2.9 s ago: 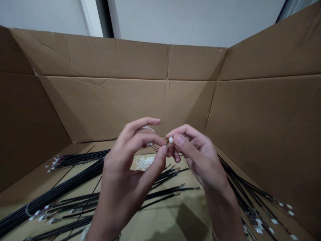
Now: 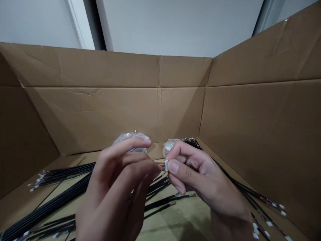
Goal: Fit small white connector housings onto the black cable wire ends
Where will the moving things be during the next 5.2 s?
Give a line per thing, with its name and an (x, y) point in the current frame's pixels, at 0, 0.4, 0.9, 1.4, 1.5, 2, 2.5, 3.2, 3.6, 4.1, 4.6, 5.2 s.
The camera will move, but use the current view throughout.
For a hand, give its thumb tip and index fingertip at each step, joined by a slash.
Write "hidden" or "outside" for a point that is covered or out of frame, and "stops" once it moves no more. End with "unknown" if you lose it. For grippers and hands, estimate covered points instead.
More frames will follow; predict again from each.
small white connector housing: (166, 165) (167, 165) (166, 165) (165, 169) (165, 170) (163, 169) (160, 180) (161, 175) (162, 172) (161, 171) (155, 174) (150, 175)
black cable with coloured wire ends: (159, 165) (160, 165) (160, 165) (160, 170) (160, 171) (147, 173) (138, 193) (140, 190) (140, 189) (145, 178) (125, 219) (129, 213)
left hand: (140, 164)/(156, 173) (140, 165)/(158, 170) (138, 167)/(156, 171) (142, 168)/(158, 172) (144, 166)/(159, 175) (145, 169)/(156, 179) (142, 176)/(151, 183) (150, 172)/(154, 180) (156, 168)/(162, 173) (152, 170)/(158, 178) (158, 170)/(153, 181) (156, 170)/(150, 182)
right hand: (162, 159)/(171, 171) (163, 159)/(171, 171) (157, 164)/(171, 175) (161, 167)/(171, 187) (162, 169)/(171, 188) (156, 173)/(168, 179) (156, 177)/(164, 191) (158, 171)/(170, 192) (160, 167)/(176, 188) (160, 164)/(165, 182) (149, 176)/(156, 177) (144, 172)/(152, 180)

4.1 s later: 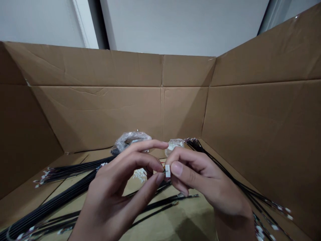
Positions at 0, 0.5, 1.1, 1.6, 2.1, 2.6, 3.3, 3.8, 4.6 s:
small white connector housing: (168, 171) (162, 174) (157, 174) (146, 168) (152, 164) (152, 167) (150, 170) (149, 175) (144, 167)
black cable with coloured wire ends: (150, 177) (132, 219) (136, 213) (134, 204) (136, 198) (137, 202) (135, 203) (135, 207) (136, 178)
left hand: (157, 170)/(164, 178) (164, 170)/(159, 181) (162, 170)/(156, 182) (149, 165)/(143, 177) (156, 162)/(158, 168) (155, 162)/(153, 173) (150, 164)/(150, 179) (148, 166)/(149, 179) (140, 171)/(144, 170)
right hand: (167, 164)/(171, 183) (156, 175)/(162, 177) (151, 171)/(159, 180) (144, 162)/(150, 171) (150, 160)/(158, 168) (153, 162)/(156, 169) (151, 162)/(154, 173) (149, 168)/(152, 178) (143, 158)/(147, 171)

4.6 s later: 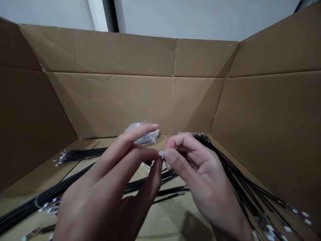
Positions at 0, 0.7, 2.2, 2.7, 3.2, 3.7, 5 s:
small white connector housing: (161, 154) (167, 147) (174, 136) (180, 131) (175, 136) (175, 137) (171, 139)
black cable with coloured wire ends: (151, 165) (152, 190) (152, 181) (173, 140) (170, 141) (157, 146) (155, 143)
left hand: (156, 159)/(160, 158) (162, 153)/(163, 158) (150, 162)/(161, 152) (174, 138)/(179, 137) (176, 137)/(176, 140) (174, 138)/(177, 141) (172, 139)/(171, 154)
right hand: (161, 145)/(165, 159) (167, 141)/(167, 152) (174, 131)/(173, 136) (183, 129)/(184, 133) (178, 133)/(177, 142) (175, 133)/(174, 140) (171, 134)/(170, 141)

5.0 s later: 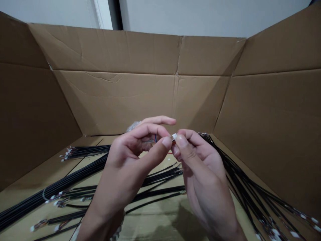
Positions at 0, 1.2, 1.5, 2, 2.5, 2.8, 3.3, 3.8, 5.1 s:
small white connector housing: (175, 137) (166, 139) (168, 138) (168, 139) (169, 140) (169, 140) (175, 138) (178, 132) (181, 128)
black cable with coloured wire ends: (158, 141) (148, 172) (153, 165) (150, 172) (154, 149) (155, 150) (159, 147) (161, 164) (163, 147)
left hand: (176, 137)/(174, 152) (169, 139)/(169, 148) (175, 139)/(174, 146) (168, 142)/(171, 153) (166, 144)/(170, 151) (168, 144)/(172, 150) (172, 141)/(176, 148) (179, 146)/(181, 143) (174, 138)/(179, 134)
right hand: (174, 132)/(173, 138) (166, 135)/(167, 146) (169, 134)/(169, 142) (167, 134)/(168, 142) (167, 137)/(170, 145) (168, 136)/(172, 145) (173, 137)/(173, 143) (177, 129)/(179, 138) (179, 126)/(180, 131)

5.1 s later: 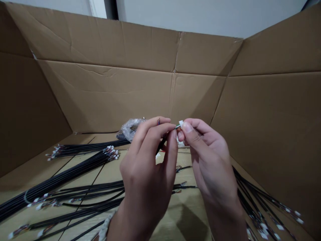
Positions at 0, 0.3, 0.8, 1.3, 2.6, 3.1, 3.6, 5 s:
small white connector housing: (181, 124) (179, 126) (179, 128) (179, 128) (186, 126) (184, 125) (186, 124) (193, 123)
black cable with coloured wire ends: (161, 144) (153, 151) (151, 151) (153, 145) (159, 151) (158, 147) (155, 151) (171, 133)
left hand: (173, 135)/(179, 130) (172, 133)/(175, 132) (170, 134)/(175, 134) (167, 132)/(176, 133) (176, 136)/(183, 139) (178, 137)/(178, 122) (175, 137)/(179, 138) (179, 138)/(187, 137)
right hand: (179, 122)/(180, 127) (178, 123)/(178, 129) (178, 126)/(177, 133) (176, 127)/(178, 132) (185, 128)/(186, 124) (183, 126)/(182, 123) (184, 124)/(186, 120) (180, 122)/(167, 121)

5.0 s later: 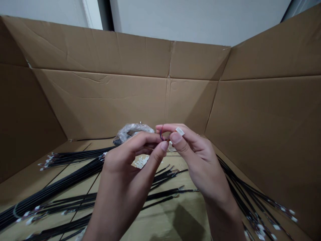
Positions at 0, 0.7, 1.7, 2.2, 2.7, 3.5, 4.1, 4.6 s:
small white connector housing: (180, 131) (178, 130) (183, 129) (183, 128) (179, 126) (178, 122) (180, 123) (177, 123)
black cable with coloured wire ends: (160, 141) (148, 158) (163, 143) (167, 137) (144, 154) (135, 157) (135, 153) (139, 154)
left hand: (168, 146)/(175, 145) (167, 143)/(170, 145) (165, 136)/(169, 150) (169, 138)/(172, 138) (167, 137)/(170, 142) (158, 141)/(171, 139) (159, 139)/(172, 139) (163, 138)/(167, 136)
right hand: (168, 131)/(156, 130) (163, 132)/(153, 133) (170, 132)/(168, 137) (170, 131)/(167, 135) (179, 129)/(178, 125) (175, 137)/(175, 141) (178, 135)/(177, 138) (172, 132)/(173, 134)

